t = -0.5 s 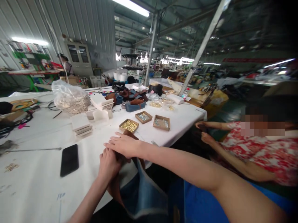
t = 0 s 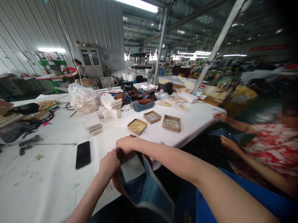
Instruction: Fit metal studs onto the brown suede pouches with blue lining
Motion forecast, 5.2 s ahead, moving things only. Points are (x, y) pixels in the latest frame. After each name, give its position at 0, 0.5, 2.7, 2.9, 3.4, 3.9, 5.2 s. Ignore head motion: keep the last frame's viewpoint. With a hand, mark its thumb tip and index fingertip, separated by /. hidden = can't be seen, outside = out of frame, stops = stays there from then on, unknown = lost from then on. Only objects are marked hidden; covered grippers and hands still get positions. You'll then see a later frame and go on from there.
brown suede pouch with blue lining: (137, 181) (133, 179) (140, 153) (141, 154) (140, 152) (149, 149) (160, 156)
right hand: (124, 154)/(120, 153) (125, 153)/(119, 150) (149, 141)/(147, 137) (150, 143)/(150, 138) (152, 141)/(150, 136) (160, 145)/(156, 141) (169, 150)/(164, 145)

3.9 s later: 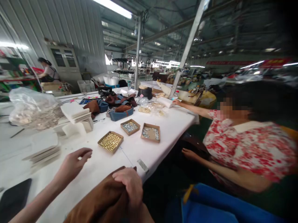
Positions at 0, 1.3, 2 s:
brown suede pouch with blue lining: (101, 201) outside outside
small gold metal stud: hidden (115, 158) outside
left hand: (91, 153)/(92, 153) (118, 156)/(117, 156) outside
right hand: (122, 186)/(117, 180) (131, 201)/(125, 191) outside

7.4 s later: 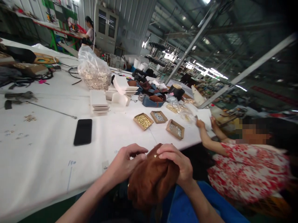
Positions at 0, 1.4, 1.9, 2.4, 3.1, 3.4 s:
brown suede pouch with blue lining: (151, 178) (141, 154) (141, 151) stops
right hand: (165, 158)/(160, 158) (147, 141)/(139, 139) (146, 140)/(138, 137) (145, 139)/(137, 137) (147, 140)/(139, 136) (146, 141)/(138, 137)

